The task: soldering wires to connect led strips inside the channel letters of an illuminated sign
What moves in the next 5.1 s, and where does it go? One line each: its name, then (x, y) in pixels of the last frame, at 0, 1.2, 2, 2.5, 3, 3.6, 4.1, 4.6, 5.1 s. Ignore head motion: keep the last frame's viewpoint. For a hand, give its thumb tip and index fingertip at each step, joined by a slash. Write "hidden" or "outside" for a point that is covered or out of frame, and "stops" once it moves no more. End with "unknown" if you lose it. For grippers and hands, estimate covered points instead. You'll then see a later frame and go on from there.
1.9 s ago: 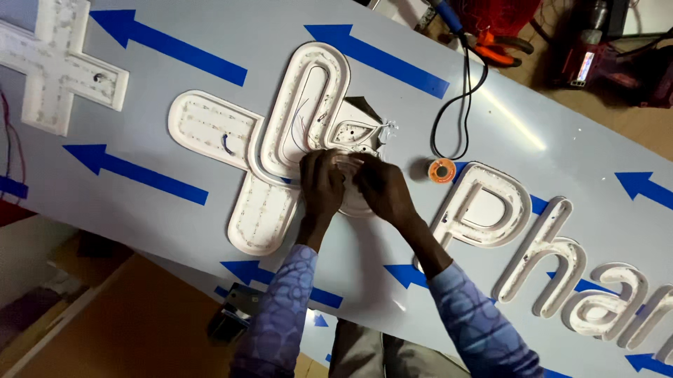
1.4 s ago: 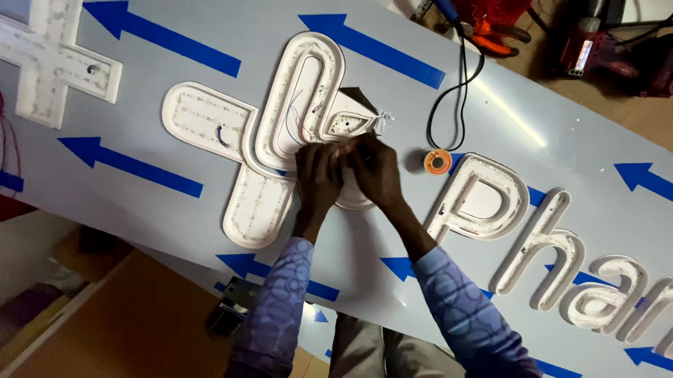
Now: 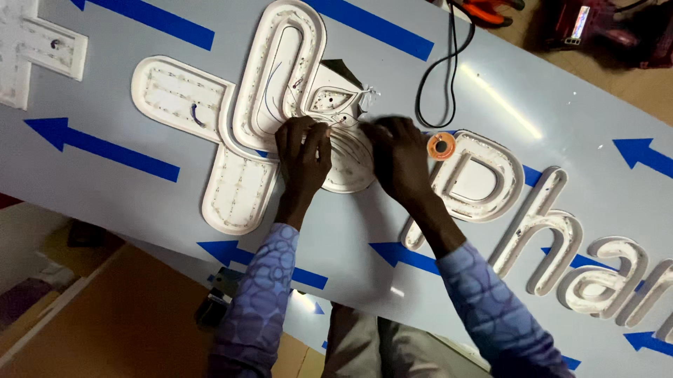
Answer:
left hand: (327, 128)/(326, 128) (327, 121)/(333, 118) (331, 126)/(335, 118) (333, 124)/(335, 116) (340, 132)/(344, 116) (346, 128)/(343, 124) (343, 131)/(339, 118) (346, 125)/(339, 121) (339, 124)/(341, 120)
right hand: (373, 143)/(365, 128) (360, 135)/(361, 137) (351, 132)/(362, 125) (355, 133)/(360, 125) (352, 132)/(360, 128) (346, 119)/(359, 124) (366, 112)/(371, 113) (362, 139)/(352, 125) (371, 137)/(352, 121)

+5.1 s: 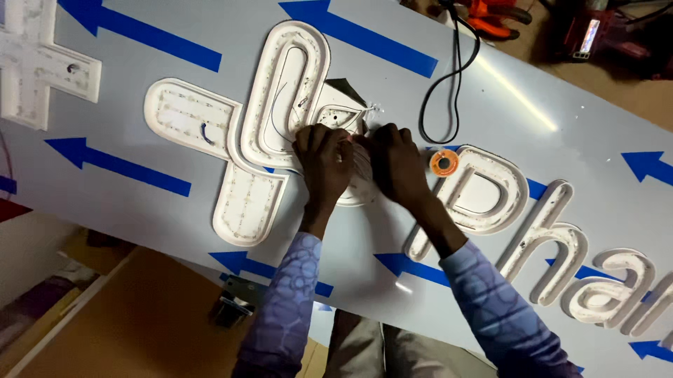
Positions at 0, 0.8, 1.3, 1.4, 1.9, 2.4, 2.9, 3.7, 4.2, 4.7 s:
blue-handled soldering iron: hidden outside (449, 22) (455, 28) (445, 172) (391, 157) (377, 136) (408, 147) (405, 142) (406, 175)
thin red wires: (355, 139) (355, 139) (353, 139) (349, 133) (351, 133) (338, 139) (332, 135) (355, 140) (355, 133) (349, 146)
left hand: (344, 143)/(347, 140) (343, 144)/(345, 147) (343, 141)/(346, 142) (337, 139)/(342, 135) (343, 143)/(344, 141) (300, 158)/(294, 153) (308, 119)/(302, 132) (350, 145)/(351, 142) (354, 132)/(347, 126) (346, 146)/(346, 147)
right hand: (376, 155)/(357, 140) (414, 18)/outside outside (451, 34)/(472, 7) (454, 200)/(444, 189) (383, 178)/(392, 159) (372, 154)/(386, 154) (383, 167)/(396, 165) (380, 160)/(393, 159) (406, 194)/(425, 168)

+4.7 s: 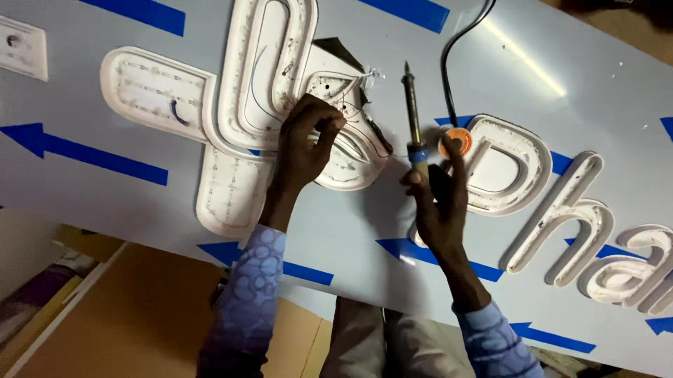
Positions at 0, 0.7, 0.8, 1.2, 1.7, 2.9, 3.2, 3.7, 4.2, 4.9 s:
blue-handled soldering iron: (416, 150) (473, 164) (477, 155) (460, 151) (439, 150) (402, 163) stops
thin red wires: (348, 118) (371, 119) (374, 119) (385, 119) (386, 124) stops
left hand: (345, 117)/(344, 119) (417, 131)/(408, 128) (415, 130)/(409, 127) (350, 127)/(345, 126) (346, 111)/(342, 118) stops
right hand: (417, 173)/(438, 140) (439, 213)/(440, 183) (429, 199)/(441, 177) (460, 206)/(471, 166) (451, 183)/(457, 157) (410, 183)/(424, 170) (400, 174)/(418, 167) (402, 181)/(422, 167) (407, 182)/(424, 168) (411, 183)/(424, 170)

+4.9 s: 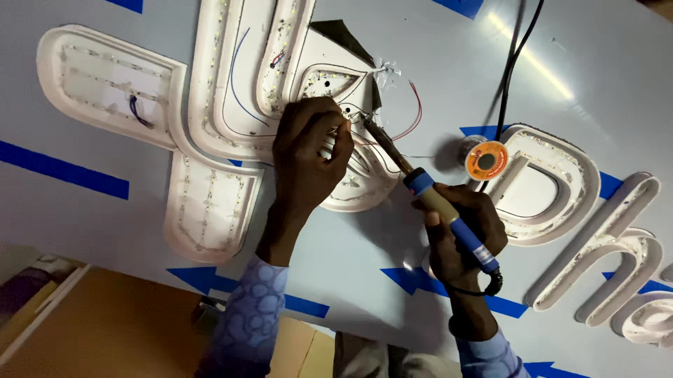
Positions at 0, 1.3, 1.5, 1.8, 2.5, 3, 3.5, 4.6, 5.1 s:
right hand: (429, 208)/(445, 190) (428, 206)/(448, 191) (425, 210)/(446, 194) (430, 210)/(445, 194) (427, 207)/(444, 195) (439, 210)/(450, 192) (434, 208)/(442, 190) (430, 207)/(442, 190) (450, 212)/(459, 194)

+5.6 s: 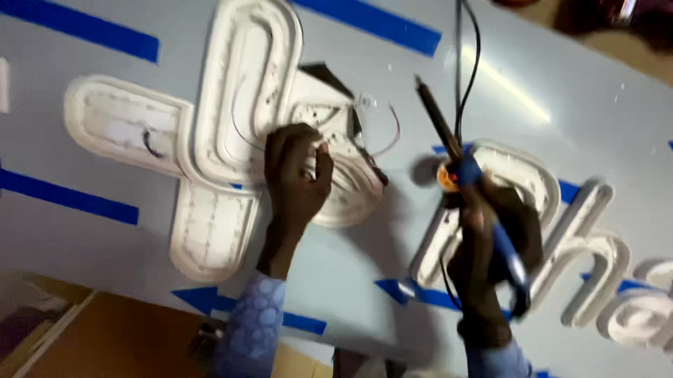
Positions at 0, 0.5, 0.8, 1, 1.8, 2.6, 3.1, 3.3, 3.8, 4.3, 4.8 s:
blue-handled soldering iron: (467, 176) (488, 169) (487, 171) (494, 176) (411, 212) (399, 210) (390, 207) (390, 206) (427, 161) (396, 128) (414, 131)
thin red wires: (383, 149) (400, 123) (415, 119) (418, 122) (300, 100) (290, 100) (288, 100) (288, 100) (357, 161) (363, 166) (390, 172)
left hand: (323, 138)/(325, 140) (417, 133)/(392, 124) (405, 131)/(402, 135) (384, 134)/(401, 113) (334, 139)/(333, 146) (335, 141)/(330, 147) (333, 143)/(329, 148) (333, 140)/(329, 147) (340, 147)/(342, 150) (351, 156)/(352, 158) (382, 169)/(376, 175)
right hand: (472, 173)/(470, 176) (475, 207)/(497, 185) (479, 207)/(493, 187) (488, 215)/(500, 191) (422, 242)/(415, 224) (407, 239)/(405, 220) (396, 235)/(406, 219) (394, 234)/(405, 218) (408, 240)/(411, 203) (401, 169)/(404, 155) (411, 168)/(420, 156)

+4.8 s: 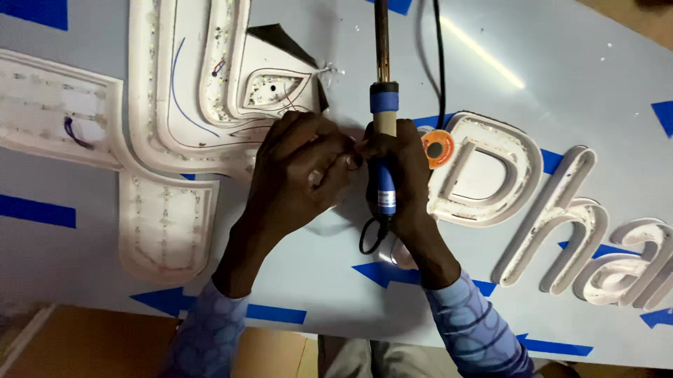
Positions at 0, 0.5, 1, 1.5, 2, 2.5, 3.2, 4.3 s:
blue-handled soldering iron: (384, 101) (449, 115) (541, 133) (569, 133) (587, 137) (595, 141) (535, 175) (367, 186)
thin red wires: (360, 150) (418, 161) (491, 164) (522, 170) (541, 174) (546, 178) (334, 151) (312, 125)
left hand: (349, 148)/(343, 155) (417, 165)/(415, 160) (486, 170)/(483, 171) (520, 175)/(527, 170) (542, 175)/(546, 177) (543, 177)/(552, 177) (321, 122)/(304, 128) (300, 118)/(295, 124)
right hand: (383, 143)/(393, 128) (416, 153)/(434, 146) (482, 179)/(515, 181) (517, 171)/(548, 180) (532, 172)/(563, 181) (543, 176)/(572, 184) (533, 261)/(528, 189) (382, 221)/(387, 205)

